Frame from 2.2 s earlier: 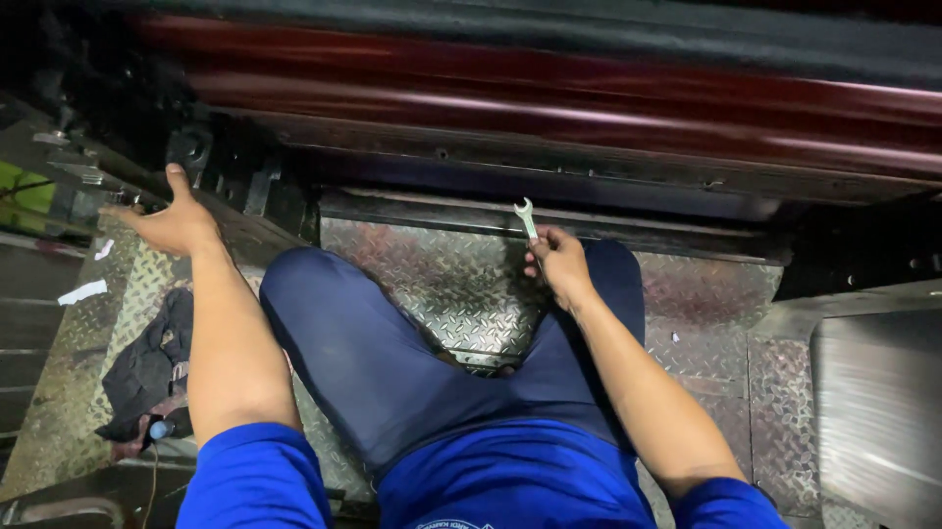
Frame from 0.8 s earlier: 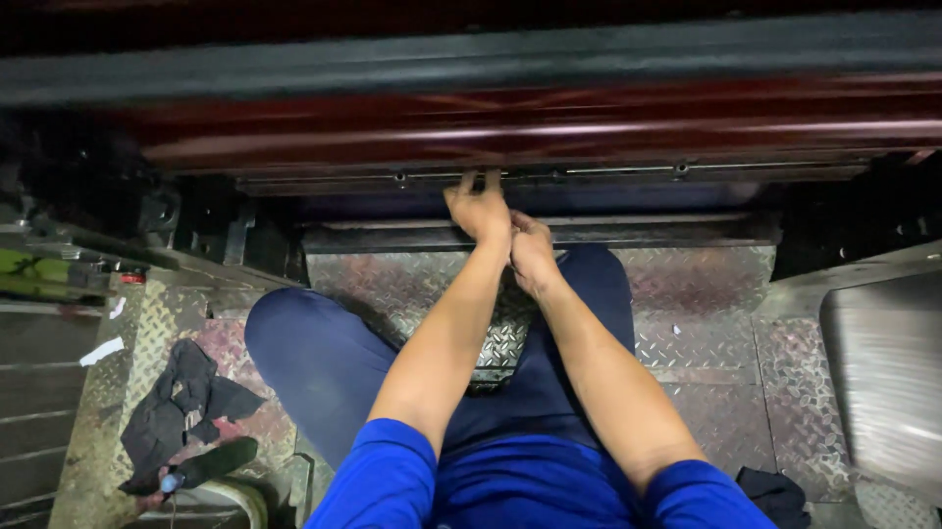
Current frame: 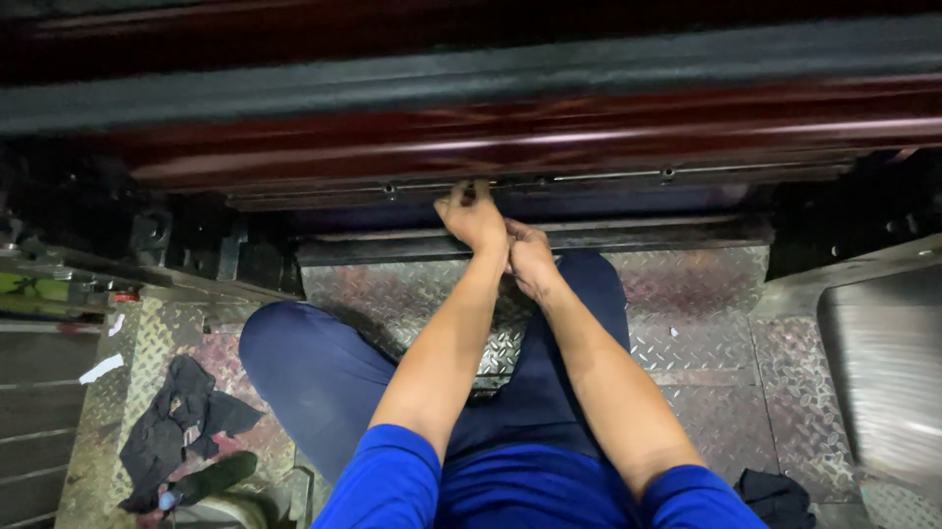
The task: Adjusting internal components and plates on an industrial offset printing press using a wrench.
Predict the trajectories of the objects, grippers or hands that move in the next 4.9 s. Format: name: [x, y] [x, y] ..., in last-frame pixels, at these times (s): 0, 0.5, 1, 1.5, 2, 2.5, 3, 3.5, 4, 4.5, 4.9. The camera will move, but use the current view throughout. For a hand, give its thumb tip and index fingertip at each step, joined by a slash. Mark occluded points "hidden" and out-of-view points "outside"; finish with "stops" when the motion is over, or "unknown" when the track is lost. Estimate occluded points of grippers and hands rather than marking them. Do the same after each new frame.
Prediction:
small open-end wrench with green band: hidden hidden hidden hidden hidden [526, 260] [525, 252] [521, 204] [527, 196] [531, 245] [538, 235]
left hand: [483, 179]/[471, 181] [489, 177]/[468, 179] [487, 173]/[467, 177] [487, 177]/[475, 181] [483, 175]/[469, 174] [485, 180]/[469, 182] [478, 177]/[458, 177] [483, 175]/[468, 173] [466, 194]/[455, 180] [510, 182]/[508, 174] [509, 179]/[509, 170]
right hand: [500, 233]/[489, 219] [502, 234]/[491, 220] [503, 234]/[491, 221] [506, 237]/[492, 223] [508, 229]/[498, 215] [527, 265]/[519, 258] [528, 260]/[524, 253] [526, 212]/[517, 209] [528, 206]/[519, 204] [536, 251]/[530, 244] [539, 241]/[529, 236]

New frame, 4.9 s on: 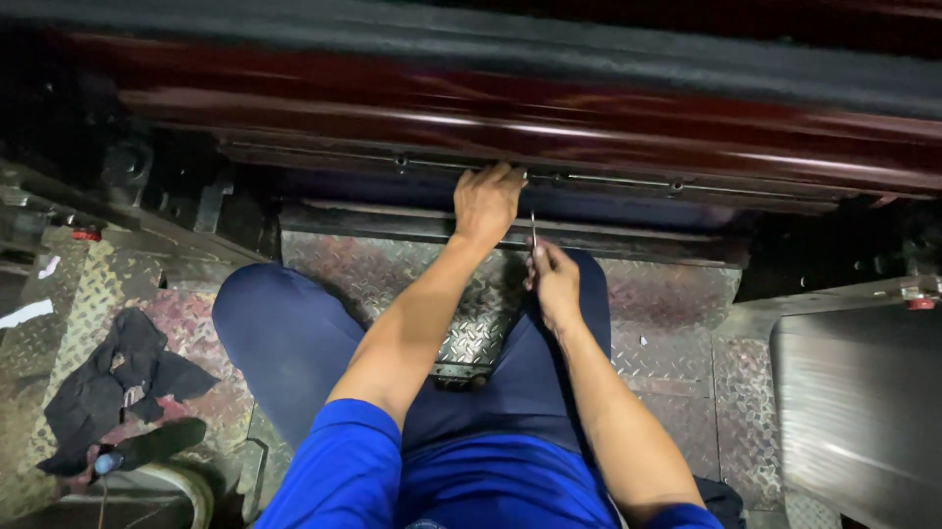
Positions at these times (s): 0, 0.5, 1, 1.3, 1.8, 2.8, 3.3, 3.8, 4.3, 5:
small open-end wrench with green band: [534, 240] [538, 219] [541, 190] [539, 194] [537, 226] [359, 176] [342, 179] stops
left hand: [521, 179]/[521, 170] [523, 175]/[524, 165] [514, 187]/[521, 160] [513, 186]/[519, 160] [521, 173]/[524, 168] [299, 142]/[269, 130] [300, 142]/[224, 122] [301, 142]/[230, 121] [289, 146]/[220, 125] [297, 144]/[224, 128]
right hand: [534, 246]/[525, 239] [541, 225]/[528, 225] [544, 192]/[535, 199] [539, 209]/[528, 208] [535, 234]/[527, 231] [366, 183]/[359, 194] [351, 183]/[344, 191] [353, 182]/[350, 192] stops

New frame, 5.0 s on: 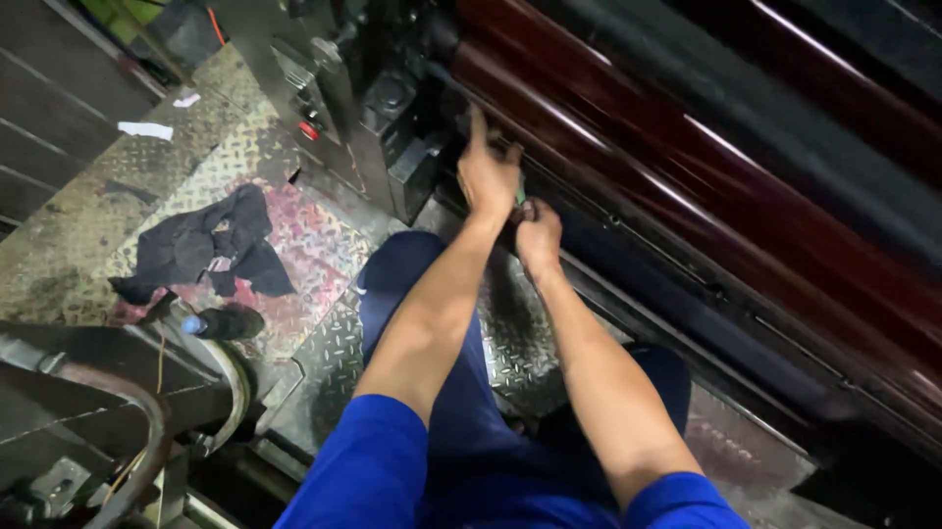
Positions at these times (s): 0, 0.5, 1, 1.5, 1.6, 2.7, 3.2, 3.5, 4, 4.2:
small open-end wrench with green band: [520, 195] [517, 200] [512, 205] [519, 302] [520, 313] [648, 303] [705, 303] [679, 360] [732, 354] [744, 346]
left hand: [517, 150]/[473, 104] [517, 150]/[475, 101] [513, 153]/[469, 101] [517, 146]/[466, 96] [517, 145]/[466, 96] [526, 133]/[487, 85] [530, 128]/[484, 74] [534, 122]/[496, 65] [715, 290]/[702, 280] [753, 329]/[750, 311]
right hand: [527, 207]/[518, 208] [521, 206]/[510, 211] [516, 206]/[504, 211] [529, 312]/[523, 309] [534, 326]/[527, 323] [657, 299]/[645, 293] [704, 313]/[690, 312] [677, 363]/[664, 357] [730, 363]/[716, 352] [743, 354]/[728, 344]

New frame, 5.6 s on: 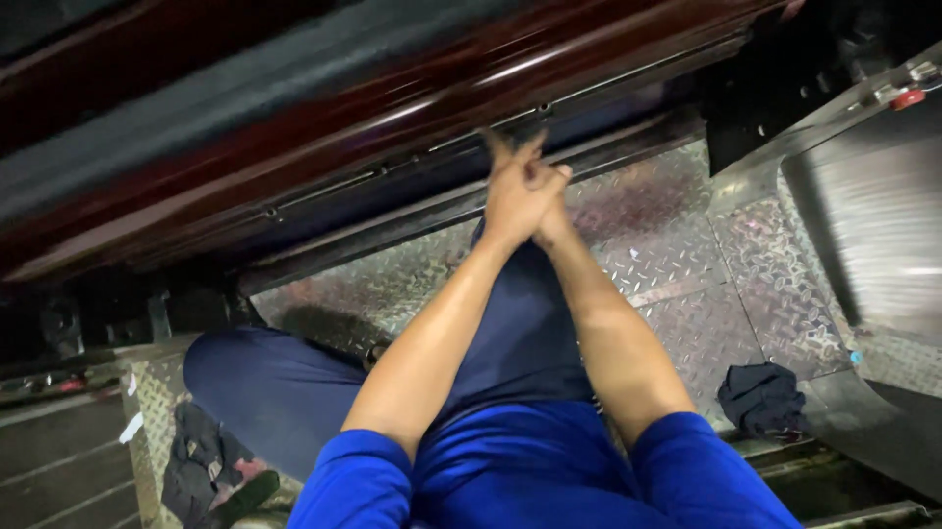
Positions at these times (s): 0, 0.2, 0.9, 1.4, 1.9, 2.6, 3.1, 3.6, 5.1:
small open-end wrench with green band: hidden hidden hidden [519, 159] [518, 161] [522, 201] [479, 166] [497, 172] [615, 100]
left hand: [566, 172]/[539, 132] [564, 167]/[534, 132] [560, 172]/[533, 132] [543, 163]/[521, 123] [543, 190]/[531, 149] [506, 207]/[503, 183] [468, 174]/[490, 170] [470, 184]/[490, 174] [434, 215]/[402, 215]
right hand: [520, 168]/[508, 166] [545, 155]/[519, 159] [511, 179]/[508, 171] [524, 167]/[511, 171] [524, 177]/[512, 165] [527, 203]/[518, 214] [473, 179]/[472, 146] [494, 179]/[496, 140] [612, 114]/[604, 111]

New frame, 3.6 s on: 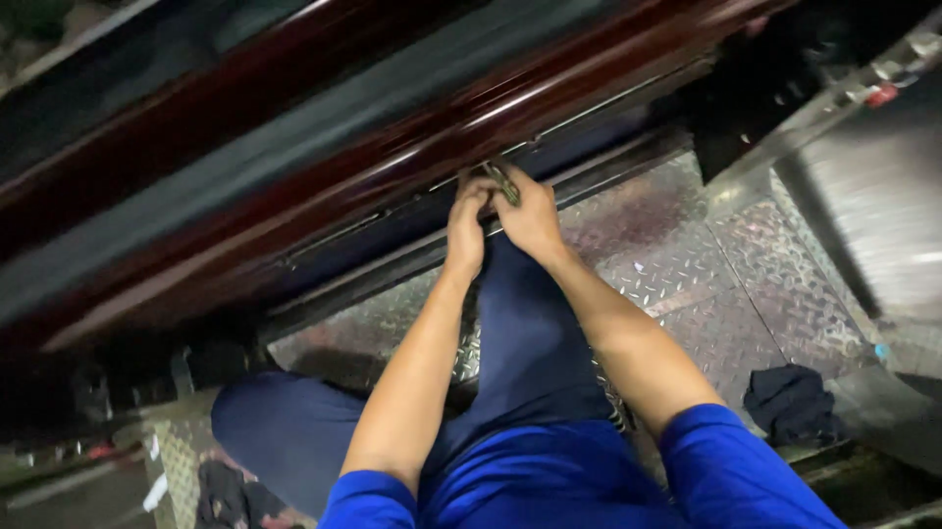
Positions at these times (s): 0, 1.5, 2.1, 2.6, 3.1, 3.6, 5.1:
small open-end wrench with green band: [503, 184] [611, 102] [645, 104] [609, 125] [575, 167] [582, 137] [575, 132]
left hand: [479, 198]/[497, 187] [444, 229]/[413, 231] [246, 217]/[206, 194] [272, 232]/[244, 213] [585, 165]/[566, 124] [591, 149]/[558, 104] [594, 161]/[574, 106]
right hand: [501, 191]/[499, 153] [610, 115]/[603, 114] [639, 118]/[631, 126] [612, 132]/[607, 133] [586, 169]/[584, 163] [591, 150]/[584, 149] [573, 153]/[575, 148]

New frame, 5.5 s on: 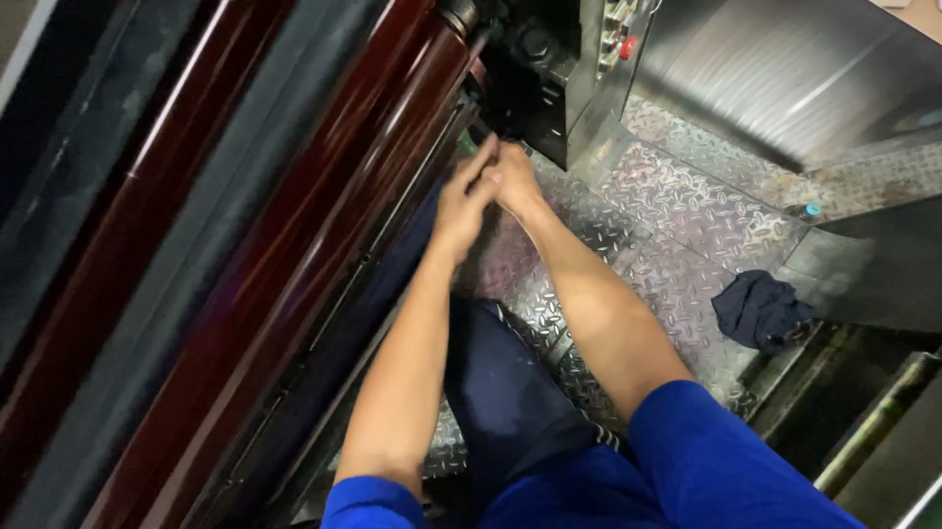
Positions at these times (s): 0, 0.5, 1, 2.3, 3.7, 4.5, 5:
small open-end wrench with green band: [469, 145] [471, 153] [469, 157] [504, 114] [476, 146] [467, 144] [481, 123]
left hand: [497, 174]/[472, 138] [493, 168]/[444, 139] [488, 175]/[442, 143] [167, 351]/[103, 308] [168, 373]/[111, 332] [162, 396]/[114, 351] [133, 368]/[145, 363]
right hand: [484, 167]/[479, 159] [474, 174]/[468, 170] [469, 182]/[482, 168] [508, 119]/[502, 127] [464, 164]/[476, 108] [465, 154]/[467, 109] [465, 138]/[470, 102]

